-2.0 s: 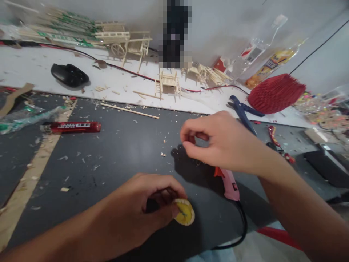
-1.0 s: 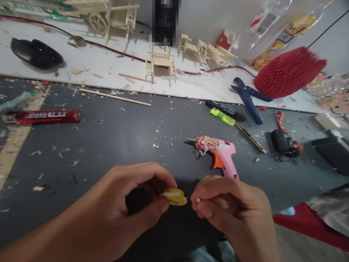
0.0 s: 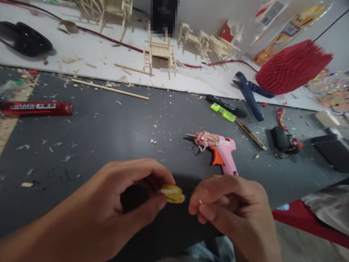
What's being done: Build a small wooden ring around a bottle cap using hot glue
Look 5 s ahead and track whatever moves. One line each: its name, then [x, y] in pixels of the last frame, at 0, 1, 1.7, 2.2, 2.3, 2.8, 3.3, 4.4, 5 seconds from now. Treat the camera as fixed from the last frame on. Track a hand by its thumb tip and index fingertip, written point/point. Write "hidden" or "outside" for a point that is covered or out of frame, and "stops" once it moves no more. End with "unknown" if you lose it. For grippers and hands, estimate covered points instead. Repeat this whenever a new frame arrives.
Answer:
yellow bottle cap with wooden ring: [172, 194] [170, 189] [171, 190] [173, 189] [172, 188] [173, 188] [172, 188] [171, 186] [171, 193]
tiny wooden piece: [200, 202] [182, 193] hidden hidden hidden hidden hidden hidden hidden
left hand: [168, 192]/[175, 197] [159, 185]/[174, 192] [159, 186]/[176, 192] [163, 190]/[172, 189] [162, 188]/[173, 186] [160, 192]/[173, 196] [157, 189]/[170, 197] [164, 186]/[173, 188] [185, 185]/[184, 171]
right hand: [188, 204]/[204, 202] [181, 195]/[180, 199] [177, 197]/[178, 194] [177, 194]/[178, 191] [177, 194]/[177, 193] [177, 191]/[173, 197] [181, 189]/[174, 198] [175, 190]/[171, 187] [187, 186]/[174, 175]

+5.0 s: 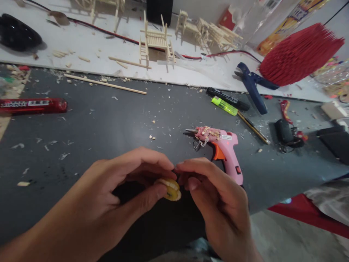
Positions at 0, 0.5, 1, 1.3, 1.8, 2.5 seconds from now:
yellow bottle cap with wooden ring: [171, 190] [150, 171] [129, 129] [154, 162] [159, 171] [162, 178]
left hand: [185, 181]/[184, 166] [148, 157]/[155, 141] [121, 121]/[111, 98] [145, 155]/[144, 140] [159, 175]/[158, 162] [165, 181]/[172, 179]
right hand: [188, 182]/[173, 171] [189, 180]/[184, 190] [202, 183]/[192, 186] [179, 181]/[181, 156] [169, 177]/[167, 180] [191, 176]/[190, 181]

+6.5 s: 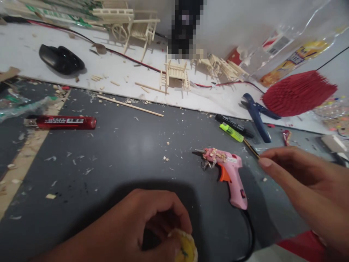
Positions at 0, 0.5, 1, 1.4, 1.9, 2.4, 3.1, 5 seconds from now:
yellow bottle cap with wooden ring: hidden [181, 257] [181, 259] [181, 255] [181, 253] [181, 248] [181, 203] [181, 202]
tiny wooden piece: [165, 158] hidden hidden hidden [203, 172] [210, 174] [216, 185] hidden
right hand: [250, 163]/[250, 163] [170, 154]/[171, 165] [173, 155]/[166, 160] [187, 173]/[187, 176] [200, 184]/[200, 178] [207, 195]/[212, 182] [207, 200]/[227, 210] [185, 209]/[190, 207]

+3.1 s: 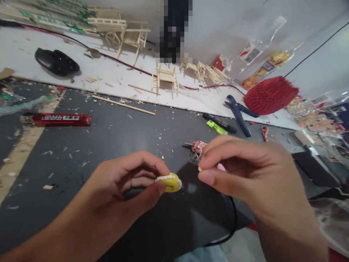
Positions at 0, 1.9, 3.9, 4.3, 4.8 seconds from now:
left hand: [166, 182]/[166, 182] [159, 185]/[162, 186] unknown
right hand: [190, 174]/[201, 175] [173, 186]/[176, 179] [170, 182]/[171, 181] [172, 181]/[171, 183] [169, 182]/[169, 187]

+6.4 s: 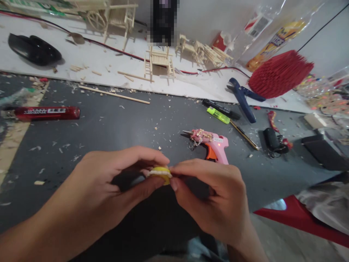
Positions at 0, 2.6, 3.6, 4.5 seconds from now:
yellow bottle cap with wooden ring: [160, 175] [165, 173] [164, 194] [158, 200]
left hand: [160, 173]/[169, 171] [150, 174]/[156, 148] [163, 193]/[163, 192] [179, 191]/[180, 184]
right hand: [173, 179]/[167, 186] [168, 185]/[187, 194] [176, 192]/[178, 205] [173, 206]/[190, 207]

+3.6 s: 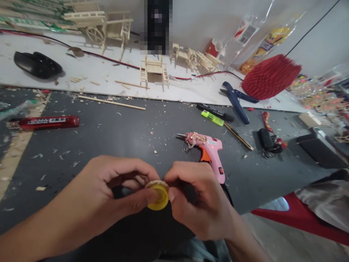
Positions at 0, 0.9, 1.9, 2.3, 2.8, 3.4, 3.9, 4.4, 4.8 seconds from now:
yellow bottle cap with wooden ring: [158, 196] [153, 202] [155, 202] [153, 198] [151, 196] [151, 196] [151, 198] [151, 198] [146, 189]
left hand: [157, 196]/[157, 194] [172, 193]/[175, 186] [161, 195]/[164, 184] [161, 193]/[161, 181] [163, 190]/[164, 181] [164, 191]/[166, 181] [162, 193]/[169, 183] [162, 192]/[169, 181] [154, 184]/[154, 170]
right hand: [169, 194]/[170, 206] [167, 207]/[182, 208] [168, 200]/[174, 207] [166, 196]/[164, 206] [165, 199]/[176, 206] [164, 199]/[174, 204] [163, 202]/[173, 205] [165, 203]/[173, 208] [173, 196]/[182, 203]

